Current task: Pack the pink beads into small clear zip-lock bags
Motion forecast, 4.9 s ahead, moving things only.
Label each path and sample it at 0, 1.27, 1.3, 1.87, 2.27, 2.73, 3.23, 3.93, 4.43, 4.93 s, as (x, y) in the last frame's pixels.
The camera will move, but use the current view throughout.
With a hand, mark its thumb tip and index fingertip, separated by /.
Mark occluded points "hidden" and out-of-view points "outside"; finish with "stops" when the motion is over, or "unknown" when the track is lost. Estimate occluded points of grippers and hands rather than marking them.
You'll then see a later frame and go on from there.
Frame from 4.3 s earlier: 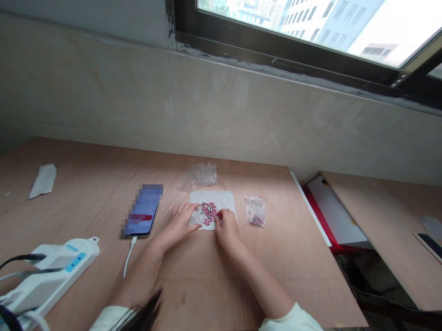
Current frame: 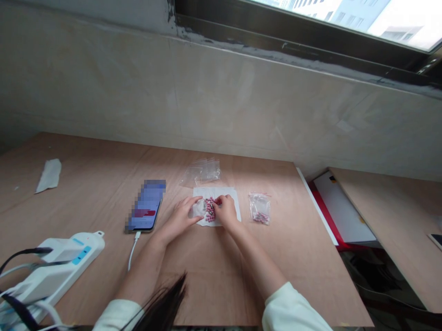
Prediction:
small clear zip-lock bag: (198, 209) (209, 209) (209, 209) (208, 211) (208, 216) (209, 221) (260, 206) stops
small clear zip-lock bag: hidden hidden hidden hidden hidden hidden hidden (210, 168) (212, 171) (216, 203)
left hand: (203, 216)/(203, 198) (202, 201)/(203, 202) (203, 201)/(204, 203) (205, 203)/(203, 208) (210, 210)/(209, 217) (209, 205)/(206, 212) (193, 206)/(193, 208) (189, 212)/(193, 214) (189, 212)/(193, 214) (201, 206)/(204, 204)
right hand: (215, 203)/(215, 204) (219, 204)/(219, 199) (219, 204)/(220, 201) (217, 206)/(218, 207) (213, 211)/(213, 212) (212, 216)/(212, 218) (267, 202)/(264, 205) (213, 179)/(209, 179) (221, 179)/(216, 180) (226, 211)/(227, 212)

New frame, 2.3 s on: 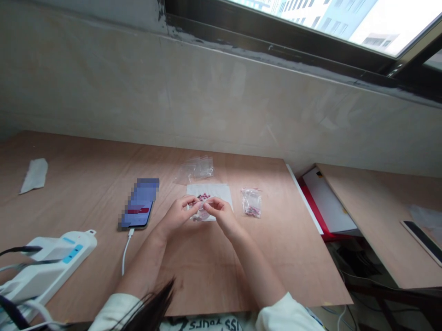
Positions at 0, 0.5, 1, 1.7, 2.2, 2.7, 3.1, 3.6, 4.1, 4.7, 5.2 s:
small clear zip-lock bag: (202, 211) (202, 216) (252, 201) stops
small clear zip-lock bag: hidden hidden hidden (203, 166) (205, 168) (209, 198) (210, 198) (197, 204) (197, 208) (192, 204) (193, 204)
left hand: (203, 204)/(202, 211) (202, 199)/(199, 206) (186, 202)/(187, 204) (183, 208)/(187, 210) (183, 208)/(187, 210) (194, 201)/(197, 199) (202, 205)/(202, 208) (192, 202)/(190, 210) (193, 210)/(201, 198) (195, 211)/(197, 197) (198, 209)/(198, 197)
right hand: (206, 205)/(206, 207) (205, 209)/(205, 212) (258, 196)/(256, 199) (207, 176)/(202, 176) (214, 175)/(209, 177) (219, 204)/(219, 206) (219, 199)/(221, 199) (204, 205)/(206, 210) (205, 206)/(206, 210) (215, 204)/(211, 203) (212, 200)/(212, 199)

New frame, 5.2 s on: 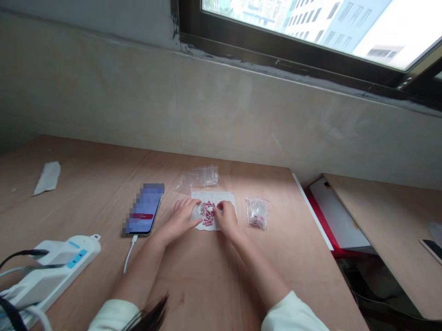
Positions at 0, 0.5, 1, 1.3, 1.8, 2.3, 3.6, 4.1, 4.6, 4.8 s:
small clear zip-lock bag: (197, 212) (198, 212) (197, 210) (197, 210) (197, 209) (199, 208) (195, 206) (199, 206) (209, 214) (210, 214)
left hand: (201, 218)/(202, 205) (202, 217)/(202, 205) (201, 214)/(201, 202) (201, 216)/(201, 203) (201, 213)/(200, 202) (201, 212)/(201, 201) (197, 214)/(197, 202) (204, 210)/(201, 196) (204, 207)/(204, 208) (206, 206)/(204, 210)
right hand: (216, 208)/(216, 207) (209, 206)/(208, 205) (212, 204)/(211, 205) (212, 205)/(211, 204) (210, 203)/(210, 202) (207, 202)/(207, 203) (205, 205)/(204, 206) (204, 206)/(203, 207) (219, 206)/(220, 210) (221, 205)/(222, 209)

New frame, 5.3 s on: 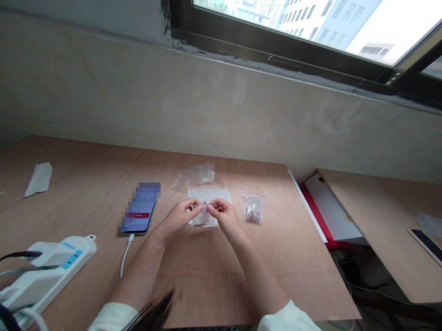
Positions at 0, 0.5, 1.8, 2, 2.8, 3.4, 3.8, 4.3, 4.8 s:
small clear zip-lock bag: (204, 214) (203, 214) (255, 206) stops
small clear zip-lock bag: (182, 181) (182, 181) (192, 177) (187, 200) (200, 219) (196, 213) (193, 209) stops
left hand: (205, 206)/(203, 212) (204, 203)/(203, 208) (186, 211)/(188, 216) (186, 208)/(190, 206) (203, 221)/(197, 225) (192, 215)/(198, 204) (197, 220)/(198, 199) (194, 218)/(192, 201) (197, 215)/(193, 200)
right hand: (208, 207)/(209, 209) (209, 214)/(209, 218) (191, 182)/(187, 185) (201, 193)/(197, 197) (200, 214)/(203, 220) (203, 215)/(205, 220) (203, 204)/(203, 209) (206, 204)/(207, 205) (203, 199)/(203, 200)

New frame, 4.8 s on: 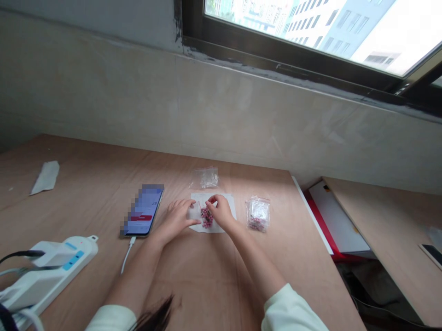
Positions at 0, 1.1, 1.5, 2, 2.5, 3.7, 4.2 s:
right hand: (206, 204)/(206, 204) (205, 209)/(206, 208) (210, 214)/(209, 216) (206, 209)/(206, 211) (204, 212)/(205, 213) (217, 216)/(216, 216) (212, 210)/(211, 207)

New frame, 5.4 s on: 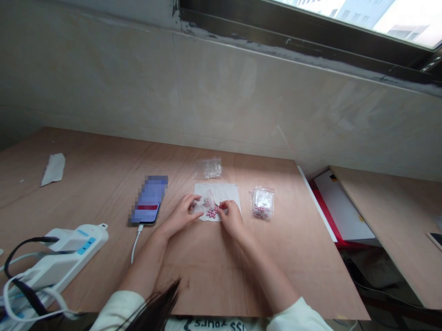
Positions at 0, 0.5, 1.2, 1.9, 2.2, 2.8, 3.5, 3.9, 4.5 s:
left hand: (203, 212)/(202, 199) (203, 213)/(202, 200) (203, 214)/(204, 201) (204, 215)/(203, 201) (204, 214)/(204, 200) (204, 214)/(202, 200) (201, 209)/(202, 205) (204, 195)/(205, 197) (207, 199)/(204, 205)
right hand: (220, 209)/(219, 209) (219, 209)/(219, 209) (222, 204)/(222, 204) (219, 213)/(219, 212) (221, 205)/(219, 206) (218, 203)/(215, 204) (221, 196)/(221, 198) (216, 195)/(217, 198) (219, 200)/(220, 203)

